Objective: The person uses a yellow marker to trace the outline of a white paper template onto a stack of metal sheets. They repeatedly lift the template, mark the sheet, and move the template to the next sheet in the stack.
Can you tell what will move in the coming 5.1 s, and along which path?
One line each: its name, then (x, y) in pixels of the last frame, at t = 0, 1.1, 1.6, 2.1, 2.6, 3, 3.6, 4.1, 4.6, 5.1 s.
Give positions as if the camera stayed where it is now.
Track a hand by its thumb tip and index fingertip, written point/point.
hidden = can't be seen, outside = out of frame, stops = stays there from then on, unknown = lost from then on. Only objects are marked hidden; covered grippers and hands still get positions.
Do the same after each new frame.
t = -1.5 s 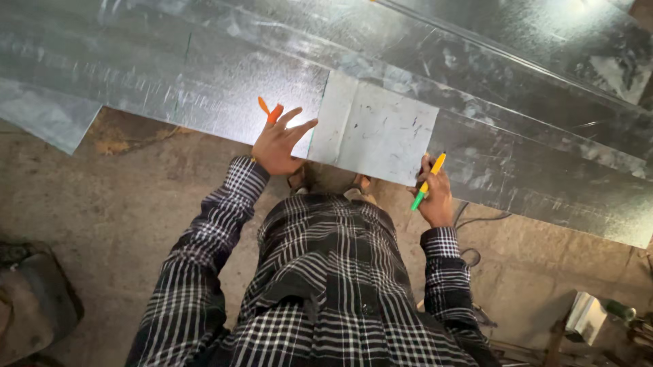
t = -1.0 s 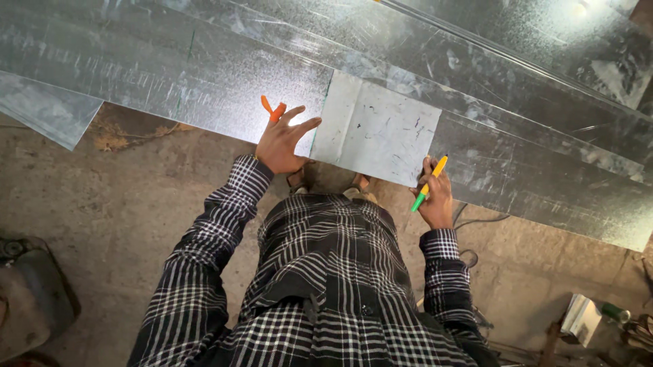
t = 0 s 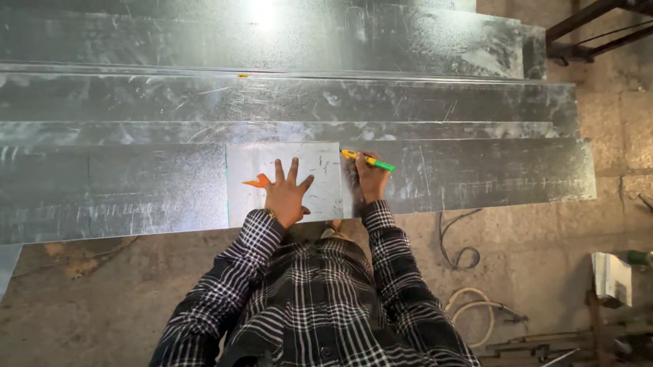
white rectangular template: (285, 183) (282, 181) (273, 185) (233, 190) (328, 197) (323, 190) (314, 180) stops
yellow marker with green end: (367, 160) (369, 200) (401, 200) (409, 205) (391, 211) (389, 203) (384, 199) stops
small orange pointed tool: (258, 182) (257, 180) (242, 188) (199, 206) (281, 213) (223, 216) (214, 197) (214, 195) (216, 195) (208, 198)
left hand: (306, 213)/(312, 175) (308, 212)/(312, 173) (276, 229)/(296, 185) (239, 218)/(254, 192) (309, 229)/(329, 201) (282, 240)/(268, 197) (269, 228)/(258, 185) (268, 227)/(255, 187) (267, 228)/(258, 188) (263, 228)/(253, 188)
right hand: (359, 155)/(359, 154) (360, 196)/(357, 191) (394, 193)/(394, 180) (397, 200)/(399, 190) (377, 228)/(380, 209) (375, 220)/(380, 204) (366, 219)/(372, 188) (373, 217)/(375, 198) (374, 215)/(370, 191) (373, 217)/(369, 188)

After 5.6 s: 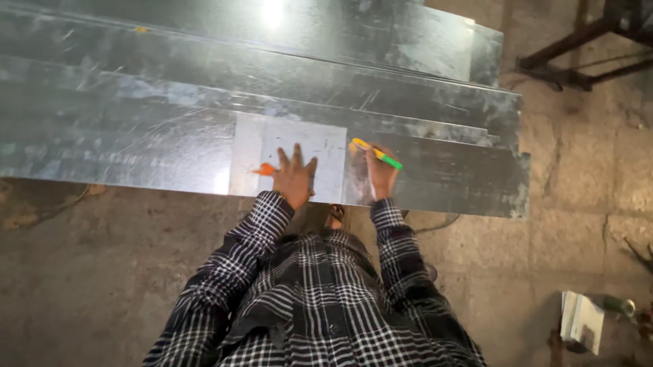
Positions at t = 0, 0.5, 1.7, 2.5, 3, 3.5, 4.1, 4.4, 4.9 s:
white rectangular template: (289, 159) (286, 155) (287, 148) (286, 176) (282, 171) (287, 168) stops
yellow marker with green end: (377, 154) (362, 145) (386, 185) (362, 194) (347, 196) (354, 198) stops
small orange pointed tool: (264, 170) (263, 171) (260, 151) (255, 191) (175, 193) (194, 179) stops
left hand: (311, 192)/(316, 157) (309, 188)/(312, 152) (309, 194)/(311, 148) (288, 212)/(304, 187) (231, 217)/(220, 171) (245, 216)/(233, 171) (245, 214)/(233, 168) (242, 213)/(234, 169) (239, 215)/(233, 171)
right hand: (372, 150)/(373, 148) (355, 138)/(358, 143) (379, 180)/(378, 175) (338, 209)/(354, 193) (334, 213)/(341, 194) (340, 210)/(347, 197) stops

